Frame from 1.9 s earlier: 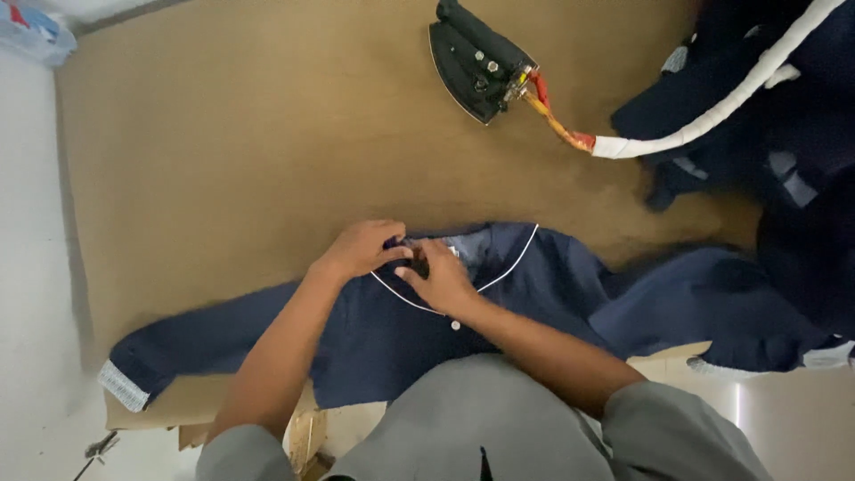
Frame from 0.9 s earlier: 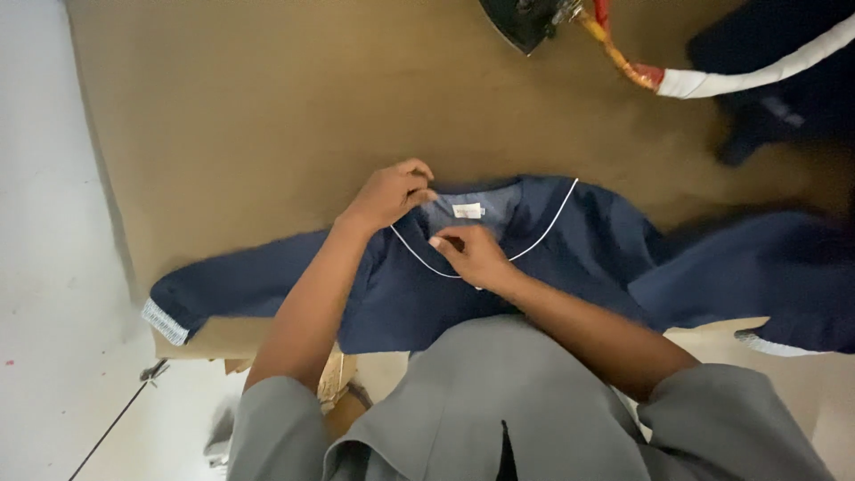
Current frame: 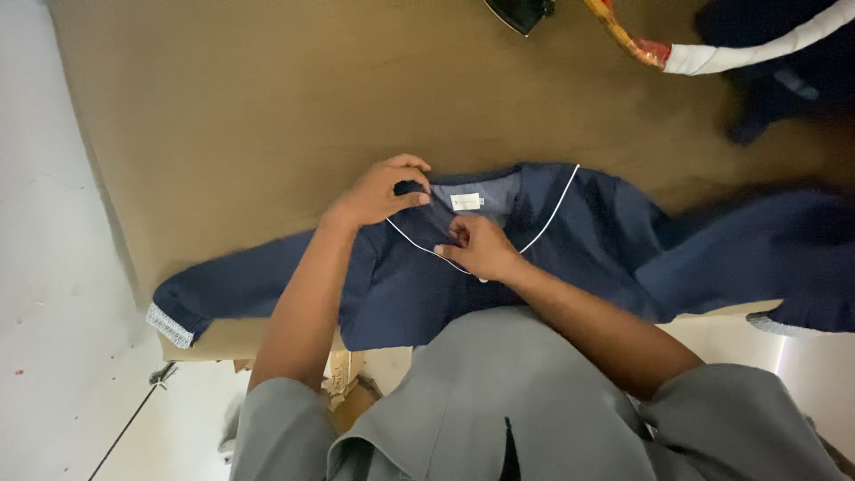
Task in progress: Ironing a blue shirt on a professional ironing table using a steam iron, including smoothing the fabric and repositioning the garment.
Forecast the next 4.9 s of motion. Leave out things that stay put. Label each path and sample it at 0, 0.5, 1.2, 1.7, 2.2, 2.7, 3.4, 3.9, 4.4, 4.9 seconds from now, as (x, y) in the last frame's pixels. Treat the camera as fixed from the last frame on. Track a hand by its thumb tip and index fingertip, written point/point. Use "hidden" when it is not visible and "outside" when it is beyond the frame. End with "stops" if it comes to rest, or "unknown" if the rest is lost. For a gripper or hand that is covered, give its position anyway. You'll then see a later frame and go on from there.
navy blue shirt with white trim and pockets: (474, 293) (479, 290) (477, 286) (481, 284) (473, 289) (473, 281) (471, 279) (473, 277) (463, 277) (466, 277)
left hand: (434, 196)/(429, 191) (422, 182)/(425, 187) (312, 246)/(301, 257) (349, 200)/(347, 188) (364, 219)/(356, 205) (349, 213)/(345, 204) (349, 211)/(345, 203) (347, 196)/(346, 195) (342, 206)/(339, 202) (352, 200)/(354, 195)
right hand: (441, 250)/(454, 242) (429, 231)/(441, 227) (631, 219)/(659, 212) (523, 173)/(534, 169) (418, 182)/(415, 150) (413, 183)/(408, 161) (392, 180)/(401, 175) (394, 175)/(398, 169) (367, 253)/(357, 210) (402, 170)/(428, 163)

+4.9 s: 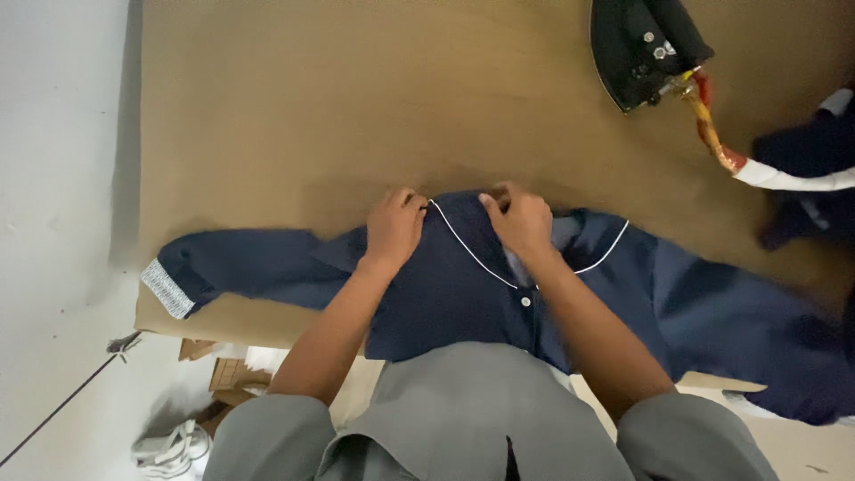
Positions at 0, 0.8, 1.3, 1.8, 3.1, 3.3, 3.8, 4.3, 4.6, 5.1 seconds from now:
navy blue shirt with white trim and pockets: (518, 305) (513, 295) (524, 298) (527, 300) (514, 297) (525, 298) (528, 301) (538, 303) (528, 306) (515, 308)
black steam iron: (645, 47) (645, 47) (645, 47) (645, 47) (645, 47) (645, 47) (645, 47) (622, 93) (603, 236) (574, 262)
left hand: (425, 206)/(426, 202) (411, 191)/(406, 193) (469, 191)/(473, 186) (588, 217)/(563, 206) (573, 261)/(559, 226) (583, 267)/(582, 233) (584, 257)/(584, 235) (582, 265)/(588, 252) (547, 318)/(552, 305) (423, 301)/(405, 270)
right hand: (481, 191)/(502, 191) (469, 176)/(487, 167) (668, 243)/(694, 239) (669, 217)/(685, 227) (597, 202)/(596, 200) (608, 193)/(597, 194) (623, 122)/(642, 86) (614, 72)/(631, 37) (586, 219)/(615, 191) (560, 277)/(588, 257)

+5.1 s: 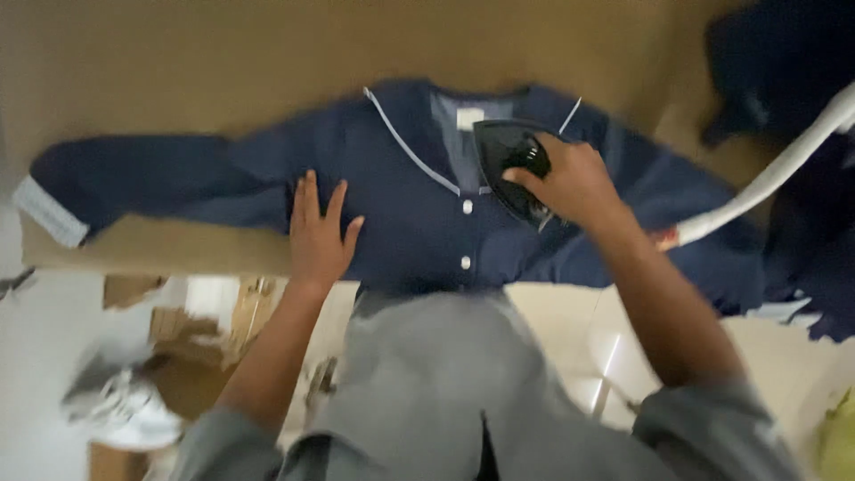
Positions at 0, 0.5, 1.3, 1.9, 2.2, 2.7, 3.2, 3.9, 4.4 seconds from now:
navy blue shirt with white trim and pockets: (461, 220) (456, 223) (438, 205) (436, 198) (443, 194) (438, 191) (453, 202) (476, 188) (512, 202)
black steam iron: (521, 167) (530, 127) (400, 115) (375, 79) (373, 45) (417, 121) (393, 42) (455, 52) (542, 131)
left hand: (361, 217)/(338, 183) (307, 130)/(302, 122) (240, 149)/(227, 159) (239, 157)/(234, 167) (339, 200)/(336, 199) (358, 180)/(355, 179) (361, 224)/(360, 221) (385, 156)/(384, 152) (529, 235)/(525, 232)
right hand: (506, 181)/(535, 161) (515, 108)/(553, 117) (365, 129)/(404, 112) (342, 66)/(395, 59) (349, 57)/(367, 15) (382, 119)/(420, 110) (377, 18)/(410, 34) (437, 61)/(483, 38) (499, 127)/(535, 111)

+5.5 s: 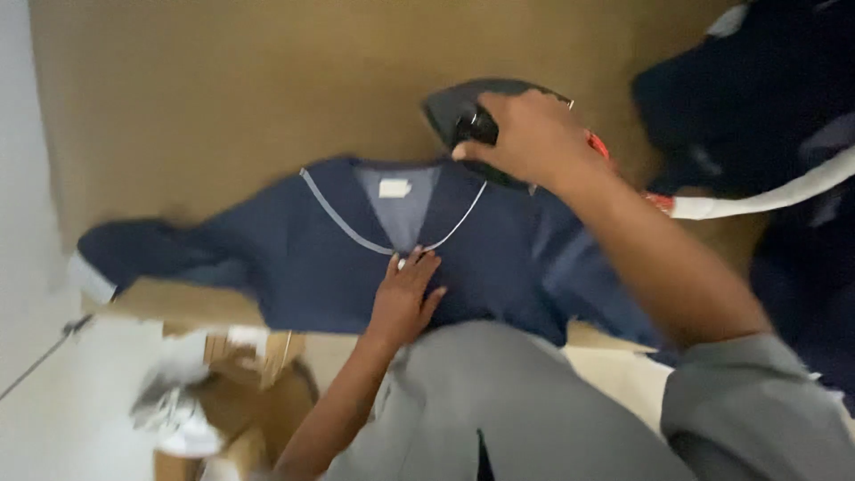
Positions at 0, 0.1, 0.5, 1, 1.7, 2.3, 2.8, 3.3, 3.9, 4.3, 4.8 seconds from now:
navy blue shirt with white trim and pockets: (407, 274) (404, 273) (404, 272) (406, 272) (411, 278) (421, 269) (346, 288) (354, 65) (346, 51) (354, 108) (358, 111)
black steam iron: (494, 130) (471, 174) (451, 204) (416, 177) (466, 155) (617, 95) (601, 105) stops
left hand: (438, 283)/(432, 253) (433, 286)/(430, 261) (365, 263)/(359, 247) (329, 204)/(321, 180) (272, 232)/(237, 220) (251, 226)/(222, 222) (166, 238)/(162, 249) outside (191, 189)/(197, 188) (205, 245)/(203, 231) (207, 262)/(209, 252)
right hand: (454, 140)/(492, 111) (432, 189)/(457, 160) (429, 247)/(442, 222) (388, 219)/(420, 196) (437, 184)/(456, 158) (606, 80)/(660, 42) (546, 265)/(567, 259) unknown

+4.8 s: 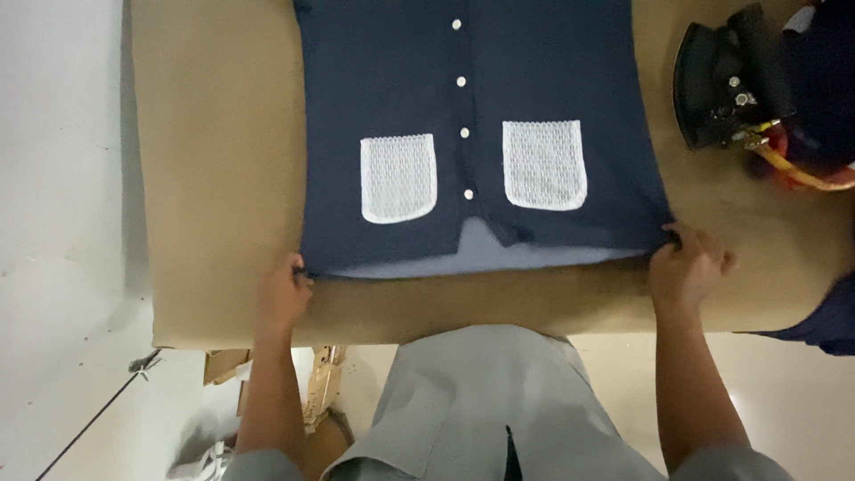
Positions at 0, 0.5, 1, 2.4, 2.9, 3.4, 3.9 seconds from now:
left hand: (299, 276)/(302, 266) (464, 204)/(467, 197) (479, 197)/(477, 201) (485, 178)/(493, 151) (466, 265)/(474, 233) (511, 233)/(513, 237) (513, 242)/(513, 233)
right hand: (679, 261)/(664, 231) (517, 250)/(502, 232) (498, 238)/(499, 228) (491, 232)/(506, 230) (612, 250)/(620, 230) (677, 251)/(674, 240) (673, 258)/(677, 242)

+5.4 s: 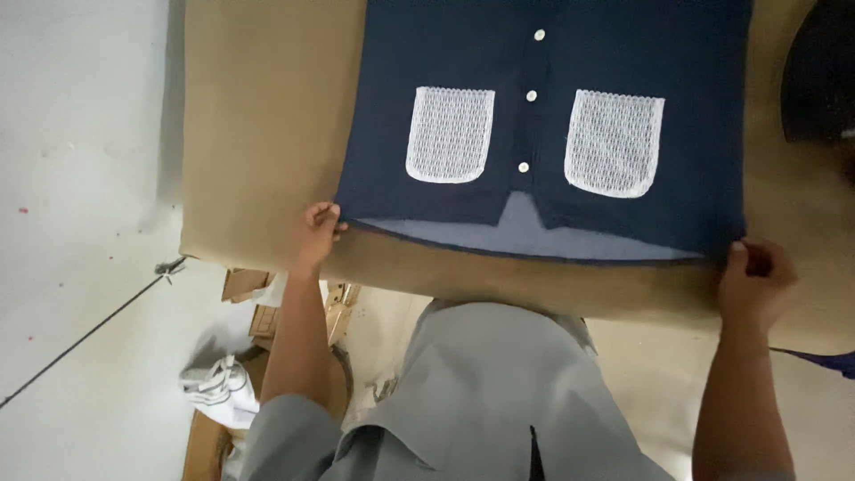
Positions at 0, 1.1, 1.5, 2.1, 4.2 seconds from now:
navy blue shirt with white trim and pockets: (537, 94) (531, 101) (528, 105) (546, 109) (522, 107)
black steam iron: hidden (830, 74) (838, 93) (583, 232) (756, 21)
left hand: (332, 210)/(332, 208) (536, 248)/(544, 242) (523, 240)/(532, 239) (511, 224)/(503, 227) (523, 257)/(542, 240)
right hand: (741, 243)/(742, 241) (829, 23)/outside (825, 85)/outside (550, 265)/(559, 240) (706, 2)/outside

